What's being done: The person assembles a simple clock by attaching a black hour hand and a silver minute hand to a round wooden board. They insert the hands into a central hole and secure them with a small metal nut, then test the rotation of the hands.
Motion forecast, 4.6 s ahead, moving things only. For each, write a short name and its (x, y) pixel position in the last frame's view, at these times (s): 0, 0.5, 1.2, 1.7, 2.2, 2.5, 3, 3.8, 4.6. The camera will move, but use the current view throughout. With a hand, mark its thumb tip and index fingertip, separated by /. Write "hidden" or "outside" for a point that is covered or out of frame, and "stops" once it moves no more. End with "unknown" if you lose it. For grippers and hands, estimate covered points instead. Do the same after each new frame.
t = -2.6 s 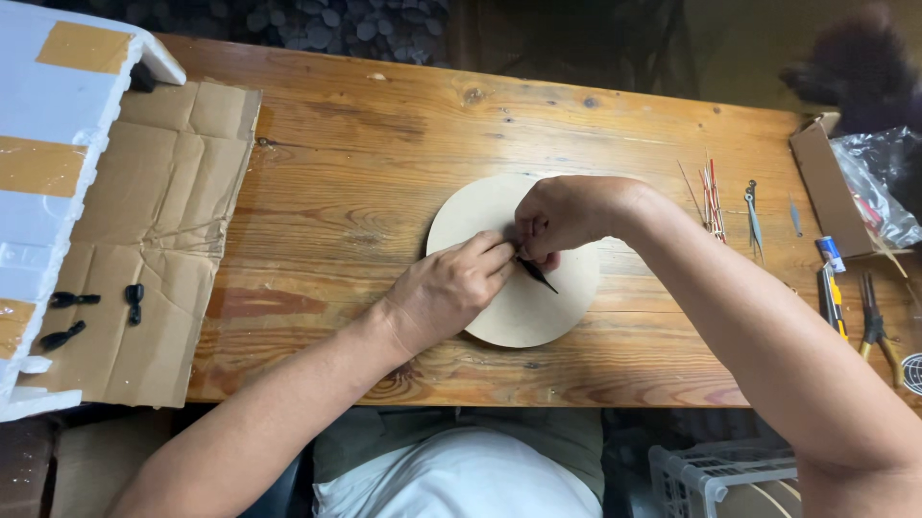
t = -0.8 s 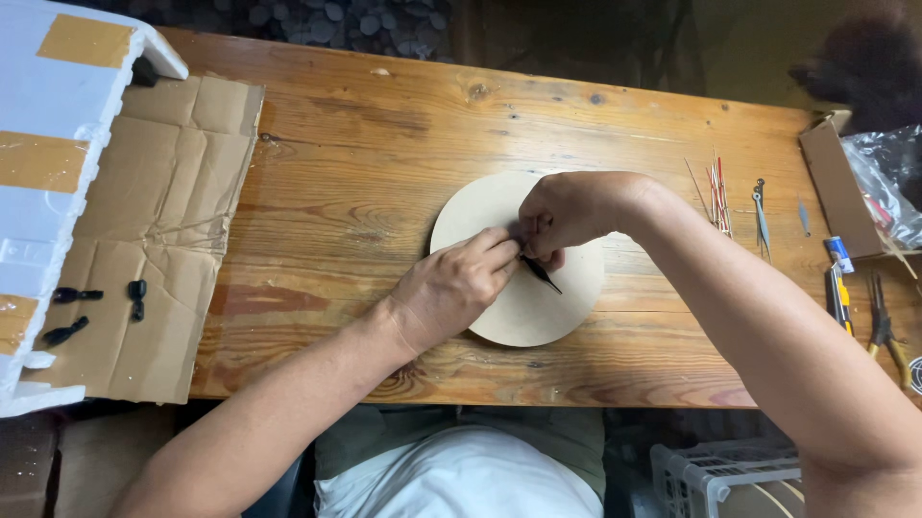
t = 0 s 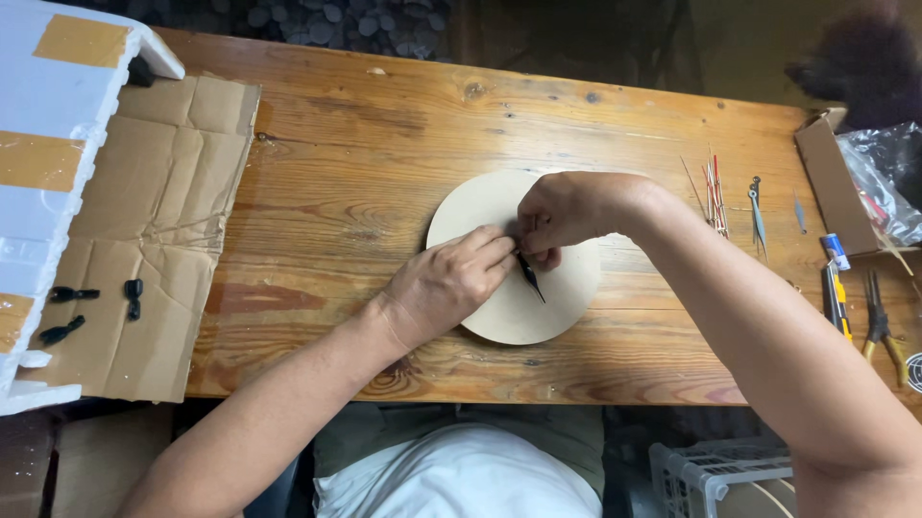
black clock hour hand: (529, 273) (522, 275) (522, 272) (519, 273) (517, 272) (511, 274) (507, 273) stops
left hand: (498, 256)/(508, 260) (501, 258)/(515, 255) (499, 259)/(515, 257) (499, 257)/(515, 252) (501, 252)/(501, 246) (512, 256)/(490, 228) (500, 248)/(487, 227) (509, 253)/(489, 226) (509, 248)/(495, 223)

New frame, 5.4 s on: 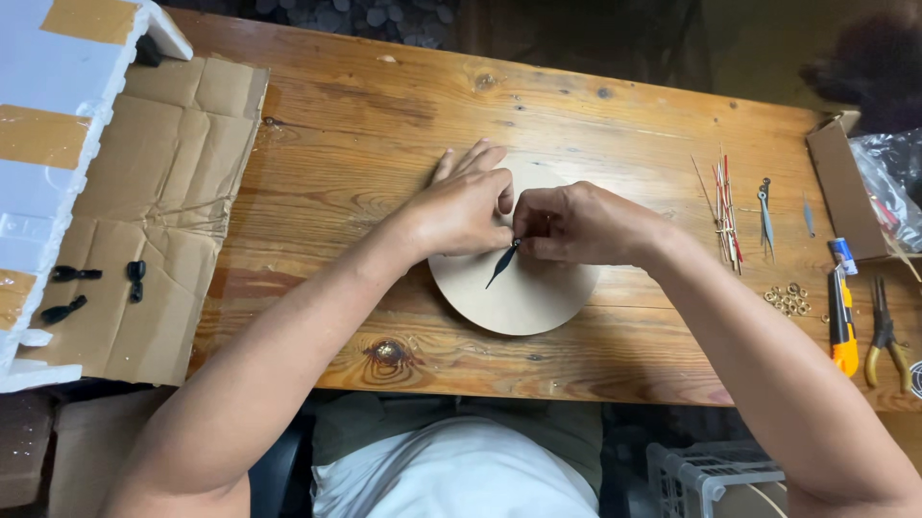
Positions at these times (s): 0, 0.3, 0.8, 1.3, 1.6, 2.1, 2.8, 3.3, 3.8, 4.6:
left hand: (508, 239)/(502, 214) (514, 246)/(500, 219) (514, 242)/(501, 224) (515, 237)/(506, 230) stops

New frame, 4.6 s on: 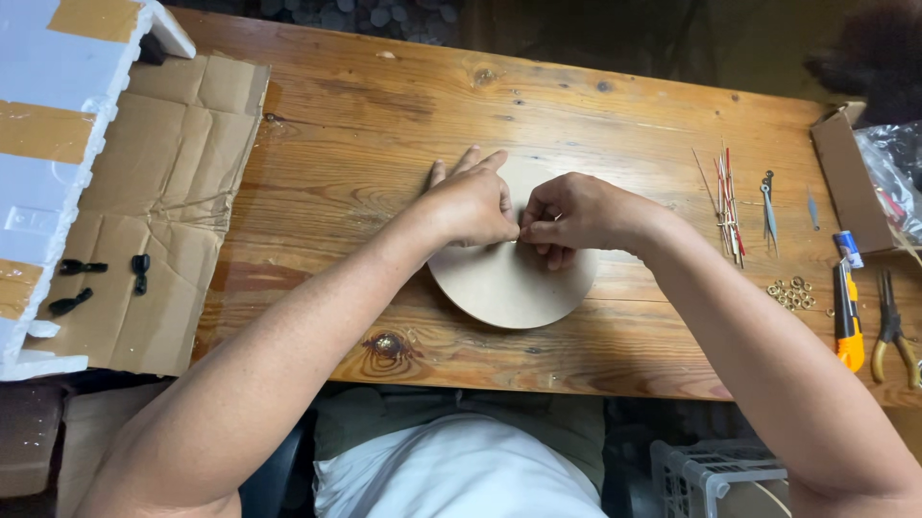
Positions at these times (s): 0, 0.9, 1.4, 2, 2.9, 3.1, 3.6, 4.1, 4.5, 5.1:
black clock hour hand: hidden hidden hidden (497, 245) (536, 261) stops
left hand: (511, 230)/(509, 230) (512, 230)/(512, 224) (513, 230)/(511, 219) (498, 226)/(492, 230) (509, 230)/(492, 182) stops
right hand: (526, 239)/(527, 241) (515, 240)/(529, 241) (517, 239)/(529, 242) (568, 240)/(578, 210) (548, 237)/(582, 176) (534, 239)/(573, 178) (534, 244)/(568, 182) (532, 242)/(569, 180) (533, 243)/(568, 181) (553, 229)/(572, 177)

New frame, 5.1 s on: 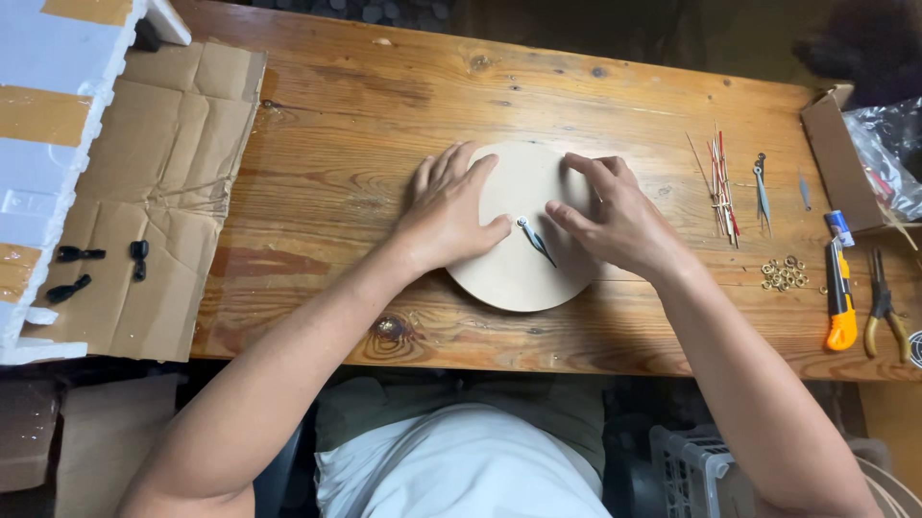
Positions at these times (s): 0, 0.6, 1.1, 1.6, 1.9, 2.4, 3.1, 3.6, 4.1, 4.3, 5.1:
black clock hour hand: (536, 242) (543, 226) (538, 226) (535, 222) (536, 221) (537, 221) (537, 221) (537, 219) (538, 222) stops
left hand: (510, 220)/(495, 163) (510, 233)/(520, 205) (524, 224)/(522, 218) stops
right hand: (550, 211)/(568, 160) (572, 248)/(591, 220) (545, 245)/(557, 223) (541, 235)/(547, 219) (543, 232)/(547, 220) (543, 230)/(548, 220) (542, 229)/(549, 220) (541, 230)/(549, 220) (541, 230)/(547, 221) (550, 225)/(552, 213) (605, 195)/(606, 184)

